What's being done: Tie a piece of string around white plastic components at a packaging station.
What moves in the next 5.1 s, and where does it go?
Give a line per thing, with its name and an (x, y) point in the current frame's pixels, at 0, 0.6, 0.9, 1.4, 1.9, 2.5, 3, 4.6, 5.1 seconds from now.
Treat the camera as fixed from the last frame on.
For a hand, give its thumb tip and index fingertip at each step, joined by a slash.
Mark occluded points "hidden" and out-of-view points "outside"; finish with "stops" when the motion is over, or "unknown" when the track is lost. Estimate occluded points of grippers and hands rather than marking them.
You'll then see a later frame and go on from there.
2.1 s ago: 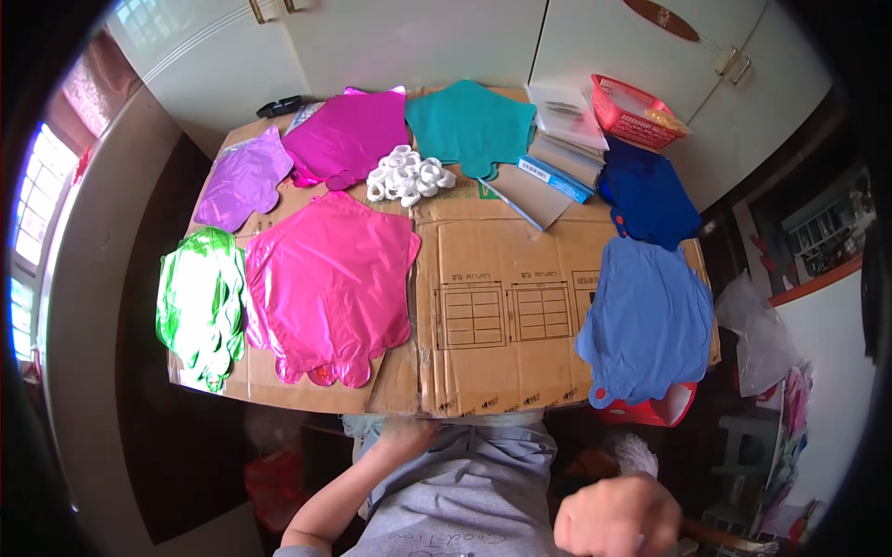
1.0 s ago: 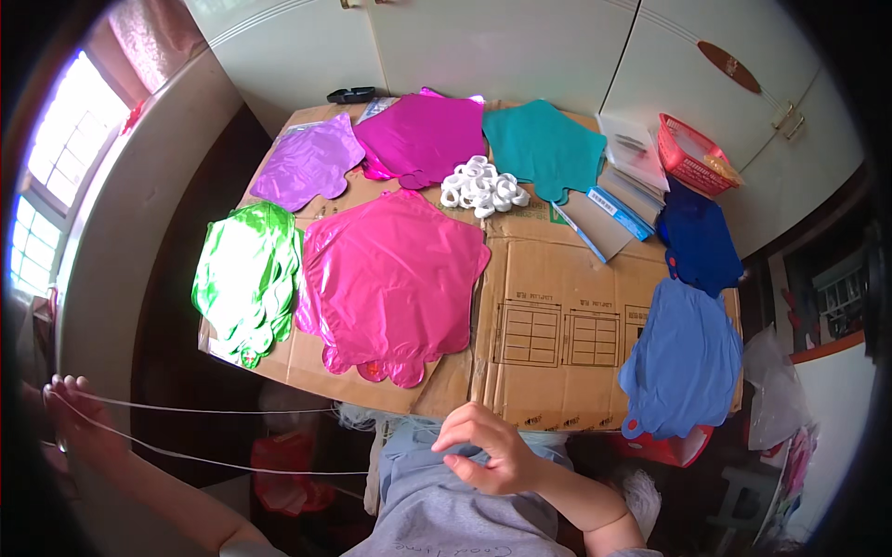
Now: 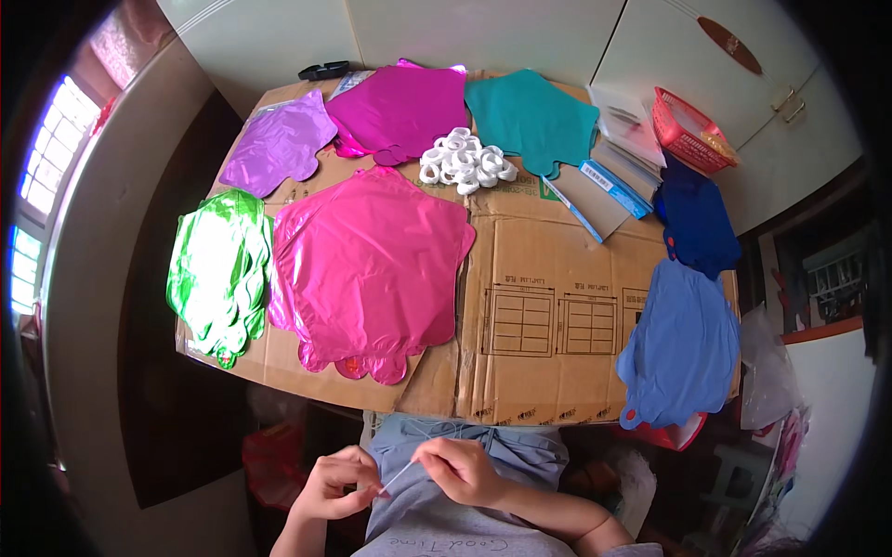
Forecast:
white string: (399, 475) (369, 465) (351, 457) (334, 457) (331, 450) (331, 443) (252, 421) hidden (408, 246)
left hand: (371, 490)/(379, 486) (356, 474)/(361, 468) (343, 469)/(342, 461) (309, 469)/(317, 461) (312, 451)/(317, 454) (319, 448)/(320, 447) (143, 431)/(148, 433) unknown
right hand: (414, 467)/(413, 463) (378, 481)/(379, 481) (360, 477)/(362, 474) (347, 467)/(346, 462) (338, 454)/(338, 450) (336, 441)/(337, 439) (357, 406)/(358, 407) unknown

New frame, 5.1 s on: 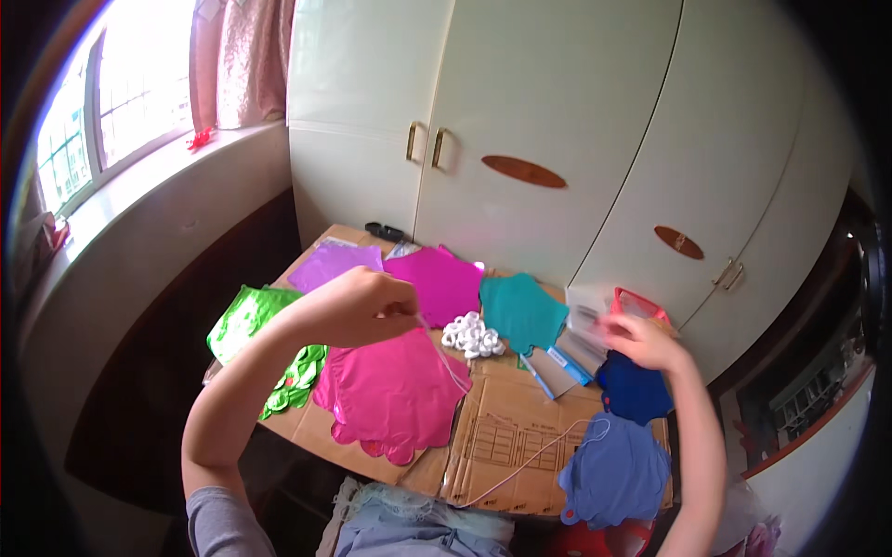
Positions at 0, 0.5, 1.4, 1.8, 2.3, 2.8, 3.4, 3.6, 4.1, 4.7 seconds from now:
white string: (453, 370) (413, 469) (411, 540) (392, 532) (404, 545) (407, 548) (392, 529) (399, 543) (400, 549) (407, 527)
left hand: (416, 325)/(411, 317) (387, 468)/(398, 472) (397, 544)/(409, 541) (393, 532)/(398, 533) (397, 543)/(406, 540) (395, 541)/(407, 535) (391, 534)/(405, 529) (394, 539)/(404, 535) (392, 543)/(405, 542) (402, 536)/(414, 528)
right hand: (617, 347)/(612, 326) (459, 458)/(452, 464) (418, 541)/(416, 535) (409, 546)/(409, 542) (414, 542)/(413, 536) (413, 538)/(411, 533) (411, 542)/(408, 537) (414, 537)/(412, 533) stops

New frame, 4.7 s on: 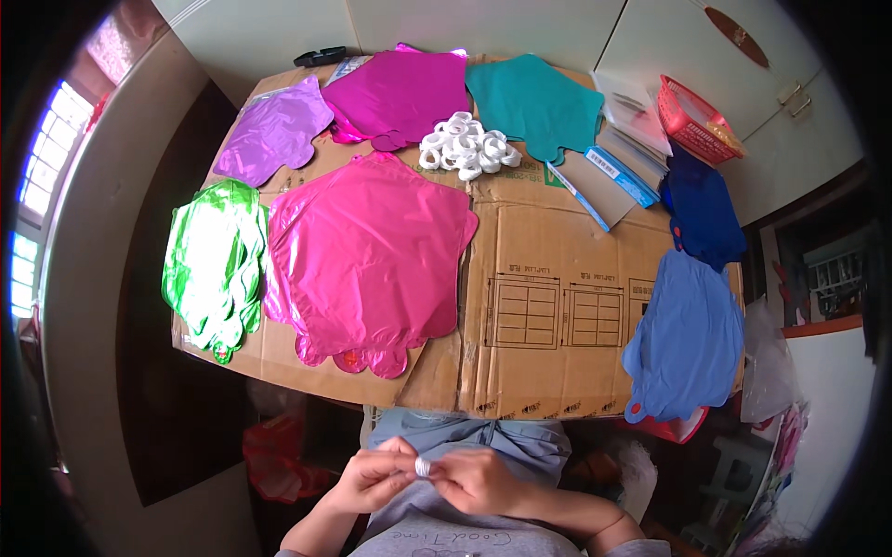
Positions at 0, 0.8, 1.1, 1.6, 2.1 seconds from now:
white string: (422, 466) (426, 445) (437, 435) (438, 452) (441, 466)
left hand: (418, 479)/(430, 469) (425, 461)/(434, 445) (421, 447)/(445, 433) (433, 463)/(439, 455) (437, 476)/(428, 458)
right hand: (433, 474)/(432, 469) (437, 451)/(431, 444) (440, 451)/(429, 450) (447, 456)/(437, 438) (452, 469)/(442, 454)

